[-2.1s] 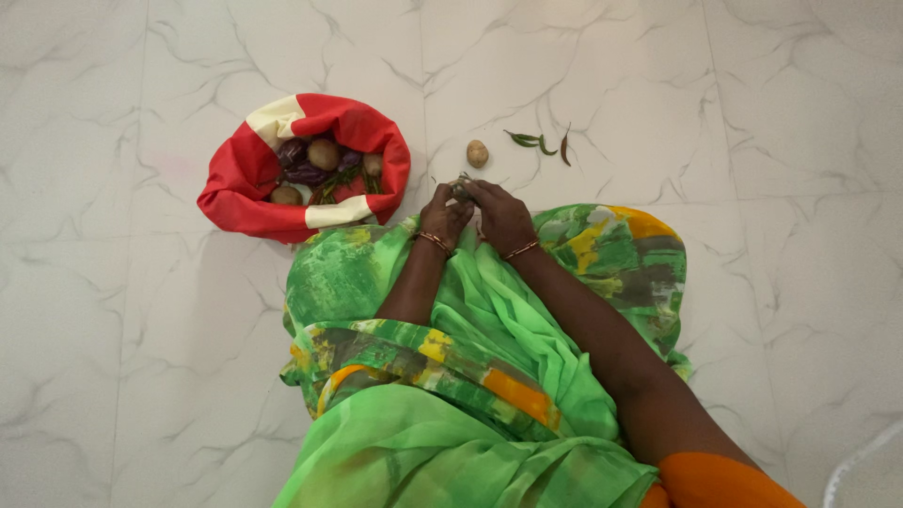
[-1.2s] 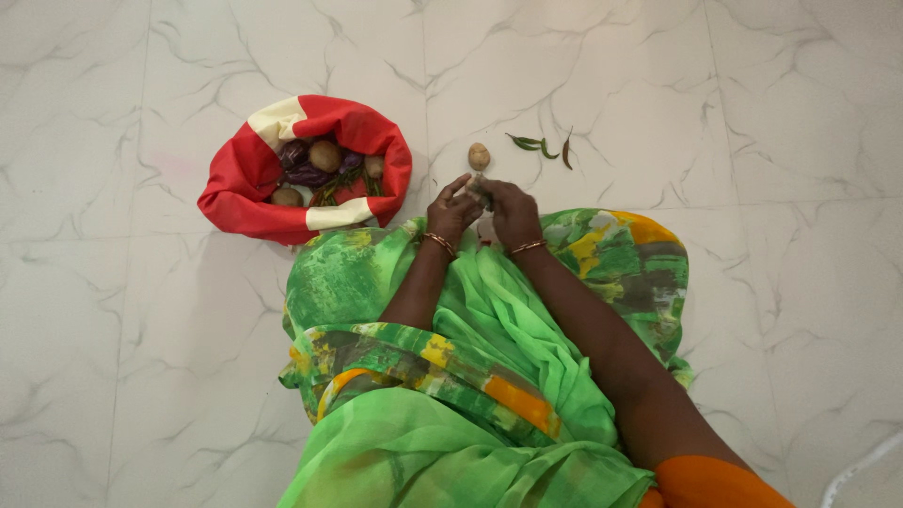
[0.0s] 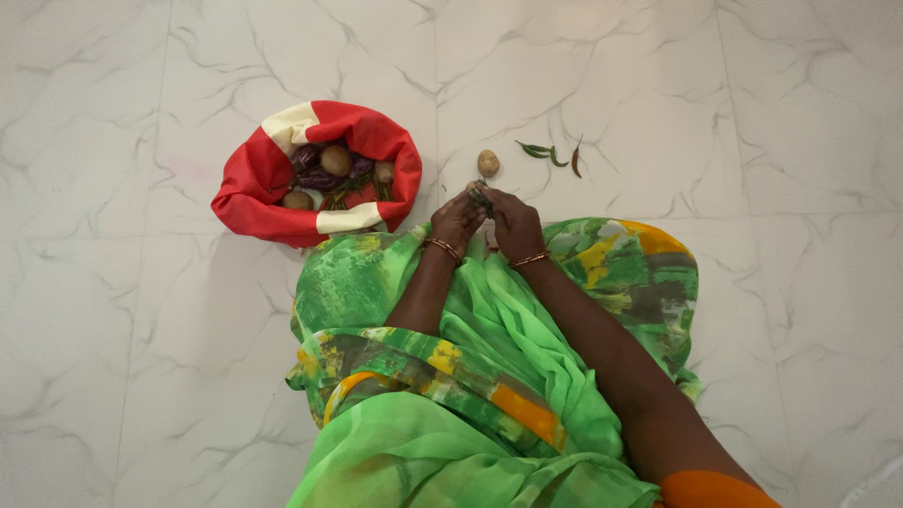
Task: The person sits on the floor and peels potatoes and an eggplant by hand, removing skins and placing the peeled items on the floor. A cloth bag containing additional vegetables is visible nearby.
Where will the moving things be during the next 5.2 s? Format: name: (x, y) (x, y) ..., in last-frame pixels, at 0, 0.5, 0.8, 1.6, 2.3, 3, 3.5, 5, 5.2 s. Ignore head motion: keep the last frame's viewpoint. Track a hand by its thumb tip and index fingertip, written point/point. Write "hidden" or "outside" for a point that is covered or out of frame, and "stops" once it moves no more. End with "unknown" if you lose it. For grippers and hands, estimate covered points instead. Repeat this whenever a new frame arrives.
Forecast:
small brown potato: (474, 189) (477, 198) (460, 181) (464, 153) (456, 161) stops
dark green scrub pad: (483, 198) (496, 199) (509, 194) (512, 179) (519, 187) (518, 193) (515, 195) (486, 195) (481, 207)
long-stemmed purple eggplant: (317, 181) (317, 181) (317, 181) (317, 181) hidden hidden hidden (475, 212) (467, 215)
left hand: (469, 194)/(472, 191) (479, 201)/(475, 194) (472, 187)/(451, 173) (469, 167)/(456, 138) (334, 149)/(333, 159) (309, 170)/(284, 152) (320, 184)/(306, 181) (467, 197)/(465, 194) (464, 197)/(466, 195)
right hand: (499, 209)/(486, 188) (509, 201)/(502, 183) (520, 198)/(517, 181) (526, 185)/(524, 169) (532, 194)/(529, 177) (530, 197)/(526, 180) (528, 199)/(524, 183) (491, 197)/(482, 187) (486, 205)/(479, 192)

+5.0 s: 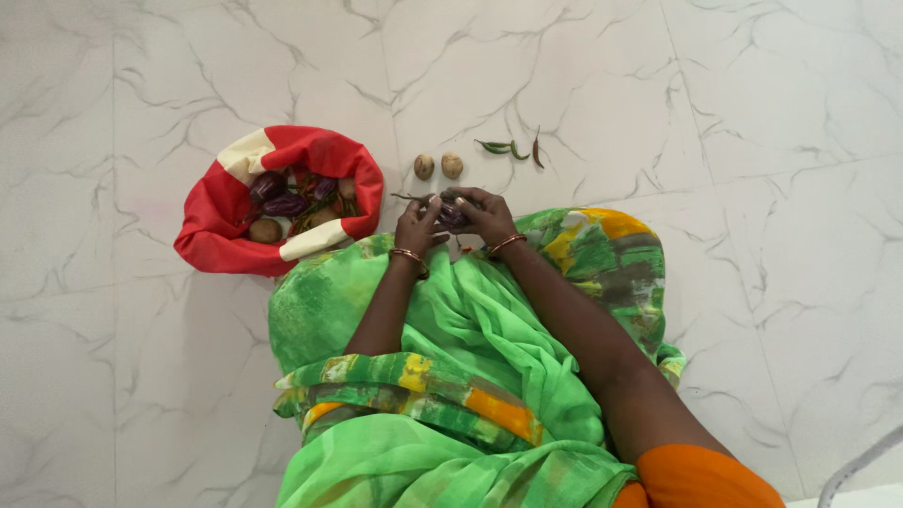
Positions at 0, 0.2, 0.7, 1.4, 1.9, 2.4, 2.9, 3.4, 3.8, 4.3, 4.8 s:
dark green scrub pad: (454, 198) (450, 210) (453, 206) (451, 201) (445, 203) (457, 198) (456, 194) (467, 192) (445, 198) (447, 186) (474, 187)
long-stemmed purple eggplant: (449, 214) (442, 218) (443, 209) (443, 214) (432, 202) (435, 197) (445, 193) (455, 194) (435, 187) (448, 193) (447, 192)
left hand: (438, 202)/(437, 198) (435, 201)/(438, 200) (452, 219)/(440, 190) (450, 216)/(441, 195) (430, 200)/(428, 190) (431, 197)/(430, 187) (438, 197)/(439, 185) (443, 197)/(448, 188) (426, 191)/(432, 180) (436, 195)/(441, 183) (434, 195)/(440, 185)
right hand: (459, 200)/(450, 190) (454, 208)/(447, 196) (457, 204)/(450, 190) (456, 203)/(449, 191) (454, 206)/(447, 194) (455, 207)/(453, 190) (465, 197)/(457, 182) (472, 193)/(463, 176) (460, 203)/(448, 187) (460, 197)/(448, 179) (483, 180)/(476, 165)

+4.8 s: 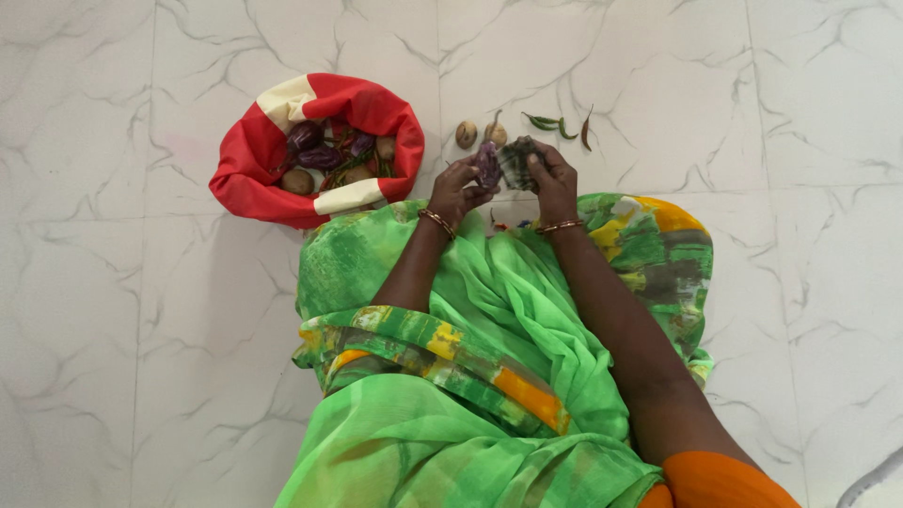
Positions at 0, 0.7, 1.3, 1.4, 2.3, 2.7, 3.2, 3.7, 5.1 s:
dark green scrub pad: (518, 164) (500, 161) (487, 172) (486, 172) (502, 162) (489, 175) (505, 171) (506, 165) (492, 178)
long-stemmed purple eggplant: (487, 167) (484, 160) (478, 158) (479, 158) (486, 169) (485, 165) (495, 182) (497, 183) (485, 175)
left hand: (473, 168)/(479, 158) (474, 162)/(480, 154) (469, 155)/(475, 152) (465, 155)/(475, 155) (476, 163)/(481, 160) (479, 162)/(480, 155) (489, 175)/(488, 171) (489, 180)/(487, 177) (478, 169)/(480, 168)
right hand: (529, 158)/(522, 141) (500, 170)/(505, 144) (507, 177)/(493, 162) (505, 177)/(494, 161) (515, 168)/(506, 151) (509, 181)/(496, 167) (520, 174)/(510, 160) (520, 171)/(511, 156) (511, 179)/(497, 165)

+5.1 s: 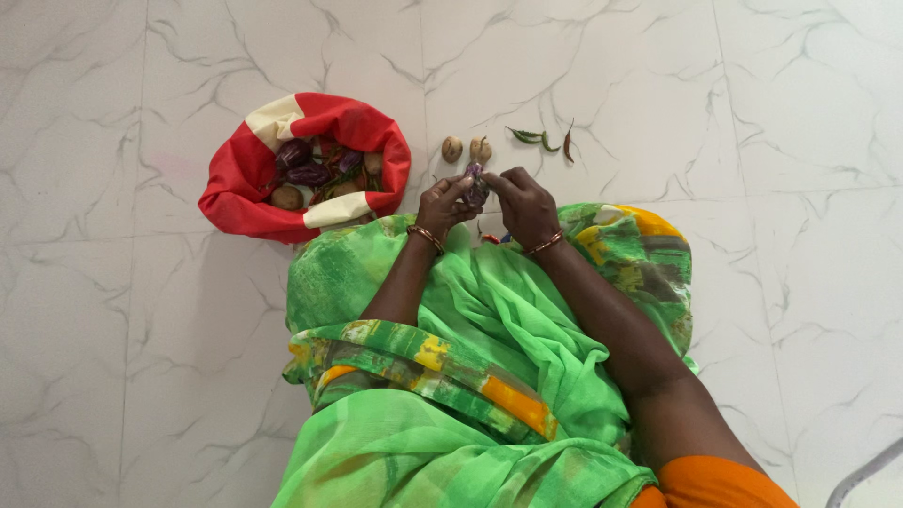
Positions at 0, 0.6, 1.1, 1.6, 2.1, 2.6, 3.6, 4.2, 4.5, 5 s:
dark green scrub pad: (480, 188) (482, 185) (492, 172) (494, 171) (480, 191) (487, 176) (485, 188) (479, 191) (499, 174) (495, 180)
left hand: (467, 179)/(469, 179) (469, 178)/(473, 177) (476, 181)/(481, 180) (471, 178)/(476, 179) (466, 177)/(473, 175) (465, 177)/(478, 175) (466, 177)/(477, 176) (462, 174)/(475, 175) (474, 180)/(488, 182) (467, 172)/(480, 179)
right hand: (498, 189)/(484, 175) (503, 189)/(487, 174) (507, 178)/(496, 164) (507, 177)/(497, 163) (501, 192)/(485, 182) (504, 183)/(490, 167) (503, 189)/(490, 176) (502, 195)/(488, 182) (511, 179)/(502, 163) (509, 186)/(496, 173)

